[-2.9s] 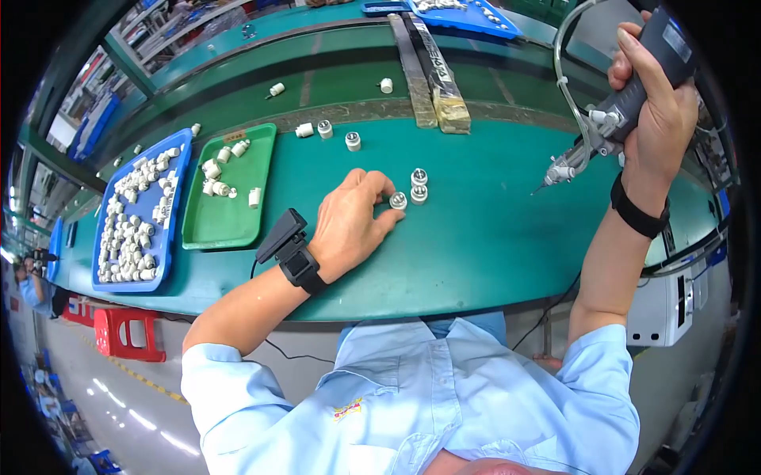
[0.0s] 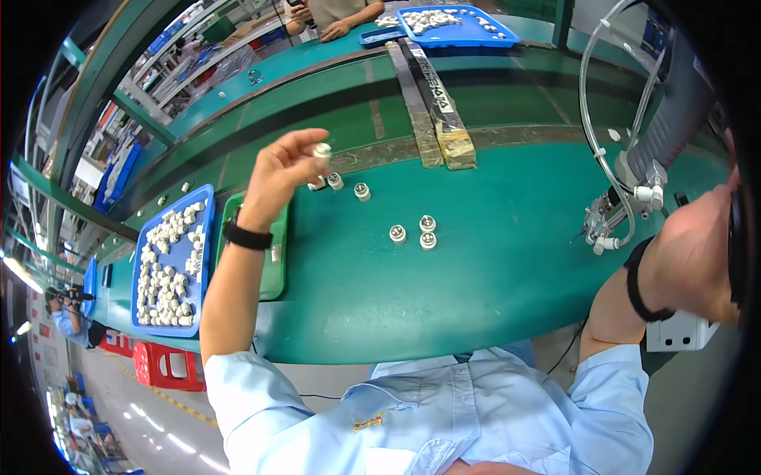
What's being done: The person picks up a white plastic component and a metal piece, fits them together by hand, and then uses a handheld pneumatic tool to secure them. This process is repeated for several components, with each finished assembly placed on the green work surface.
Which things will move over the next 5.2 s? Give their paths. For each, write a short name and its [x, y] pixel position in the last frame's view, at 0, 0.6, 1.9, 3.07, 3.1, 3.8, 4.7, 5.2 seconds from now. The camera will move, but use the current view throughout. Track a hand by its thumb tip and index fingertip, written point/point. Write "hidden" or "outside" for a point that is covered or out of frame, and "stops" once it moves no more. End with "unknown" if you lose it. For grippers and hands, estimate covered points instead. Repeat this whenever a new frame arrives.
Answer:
handheld pneumatic screwdriver: [642, 166] [642, 166] [642, 166] [642, 166] [642, 166] [642, 166] [639, 152] [567, 222]
white plastic socket with metal cap: [322, 153] [466, 268] [490, 292] [488, 305] [488, 305] [486, 291] [480, 290] [480, 289]
left hand: [321, 162]/[323, 133] [475, 296]/[479, 255] [484, 300]/[488, 288] [487, 307]/[485, 291] [487, 308]/[485, 291] [472, 299]/[478, 295] [475, 297]/[467, 298] [473, 298]/[465, 299]

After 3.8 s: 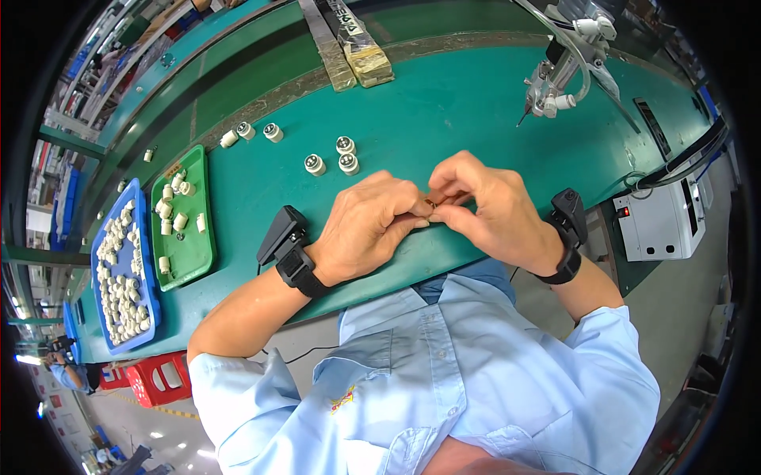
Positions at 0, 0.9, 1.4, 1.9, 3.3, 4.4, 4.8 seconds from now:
handheld pneumatic screwdriver: [578, 36] [584, 28] [504, 93] [483, 98] [479, 103] [580, 32] [591, 39]
white plastic socket with metal cap: [428, 209] [409, 213] [404, 214] [402, 214] [398, 225] [400, 227] [324, 167]
left hand: [415, 221]/[421, 215] [418, 219]/[408, 222] [416, 220]/[406, 222] [411, 221]/[403, 222] [418, 226]/[404, 195] [413, 222]/[407, 189] [365, 186]/[371, 160]

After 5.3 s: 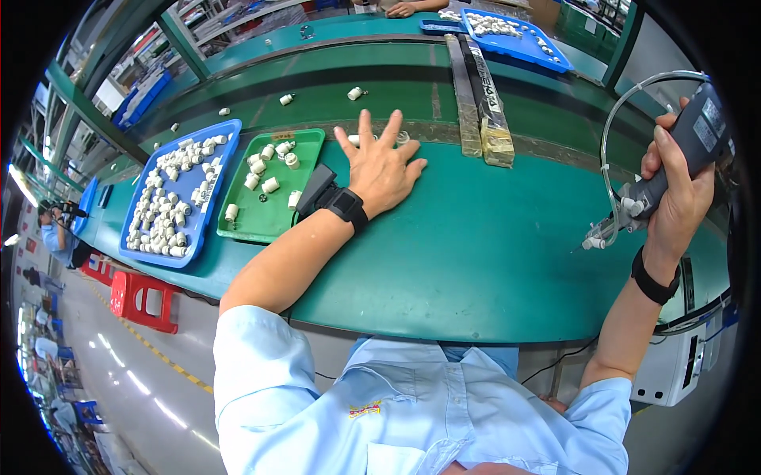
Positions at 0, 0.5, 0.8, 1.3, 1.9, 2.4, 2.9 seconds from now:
handheld pneumatic screwdriver: [648, 192] [643, 192] [640, 192] [649, 193] [651, 198] [656, 202] [659, 212]
white plastic socket with metal cap: [402, 139] [387, 126] [393, 126] [393, 126] hidden hidden hidden
white plastic socket with metal cap: [354, 94] [354, 94] [354, 94] [354, 94] [354, 94] [354, 94] [434, 87]
left hand: [422, 168]/[418, 150] [402, 148]/[393, 134] [392, 153]/[383, 142] [196, 141]/[180, 139] [388, 127]/[388, 125] [234, 115]/[218, 114] [428, 92]/[388, 75]

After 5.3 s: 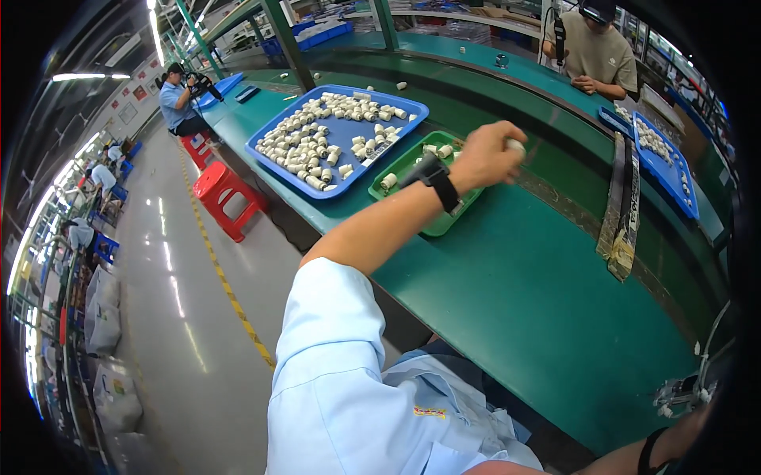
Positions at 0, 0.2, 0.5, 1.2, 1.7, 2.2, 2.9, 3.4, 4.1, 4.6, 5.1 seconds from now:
handheld pneumatic screwdriver: hidden [701, 376] [701, 376] [701, 376] [701, 376] [701, 376] [701, 376] [701, 376] [701, 376] [701, 376] [700, 348]
white plastic socket with metal cap: [515, 148] [557, 211] [601, 314] [582, 342] [583, 360] [581, 367] [574, 374] [568, 375] [566, 376] [575, 338] [576, 340]
left hand: [522, 153]/[521, 144] [597, 235]/[600, 223] [594, 334]/[611, 314] [569, 355]/[593, 339] [570, 372]/[592, 354] [568, 379]/[583, 363] [569, 385]/[579, 369] [559, 386]/[573, 368] [555, 388]/[571, 376] [567, 343]/[568, 338] [569, 343]/[567, 339]

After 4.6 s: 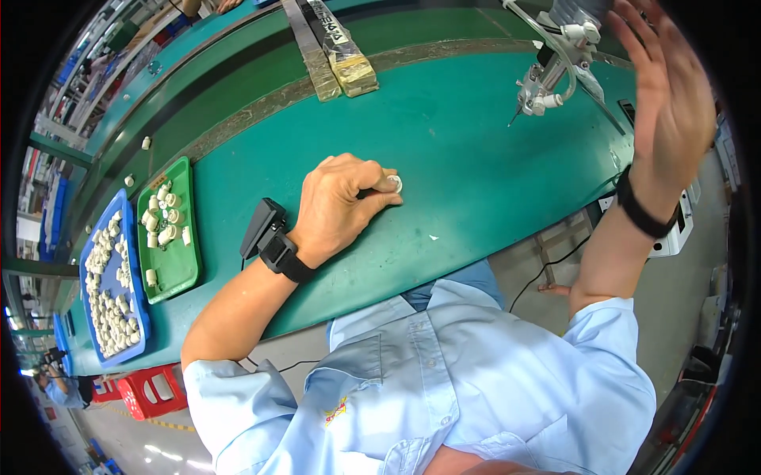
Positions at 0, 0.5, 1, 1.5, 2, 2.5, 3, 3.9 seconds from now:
handheld pneumatic screwdriver: [568, 45] [533, 35] [437, 67] [431, 69] [408, 81] [478, 21] [421, 58] [409, 60]
left hand: [392, 197]/[386, 193] [393, 195]/[386, 195] [392, 194]/[382, 197] [389, 196]/[380, 197] [390, 195]/[381, 194] [395, 191]/[379, 179] [395, 194]/[375, 164] [387, 190]/[374, 158]

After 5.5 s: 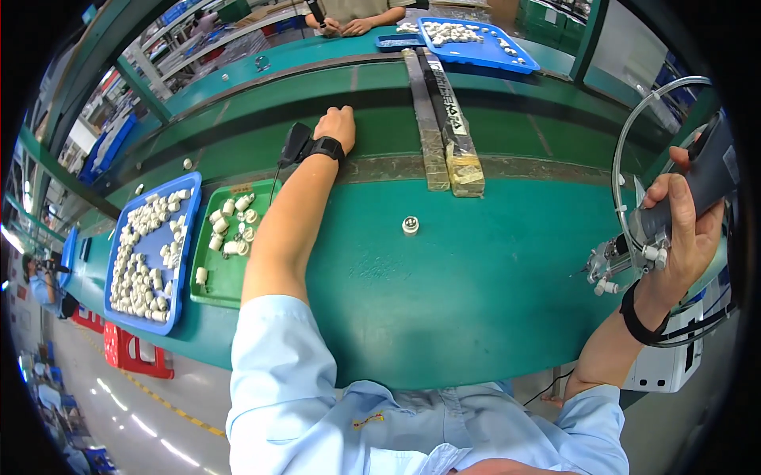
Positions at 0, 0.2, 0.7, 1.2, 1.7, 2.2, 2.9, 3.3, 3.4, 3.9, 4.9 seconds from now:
white plastic socket with metal cap: hidden hidden [304, 197] [515, 339] [503, 331] [505, 339] [496, 345] [493, 342] [492, 341] [489, 341] [477, 314]
left hand: [341, 118]/[345, 114] [310, 128]/[316, 122] [306, 188]/[303, 161] [472, 306]/[487, 280] [483, 324]/[489, 292] [481, 325]/[485, 310] [484, 331]/[484, 318] [486, 334]/[484, 318] [486, 335]/[483, 317] [480, 339]/[479, 320] [455, 306]/[453, 304]

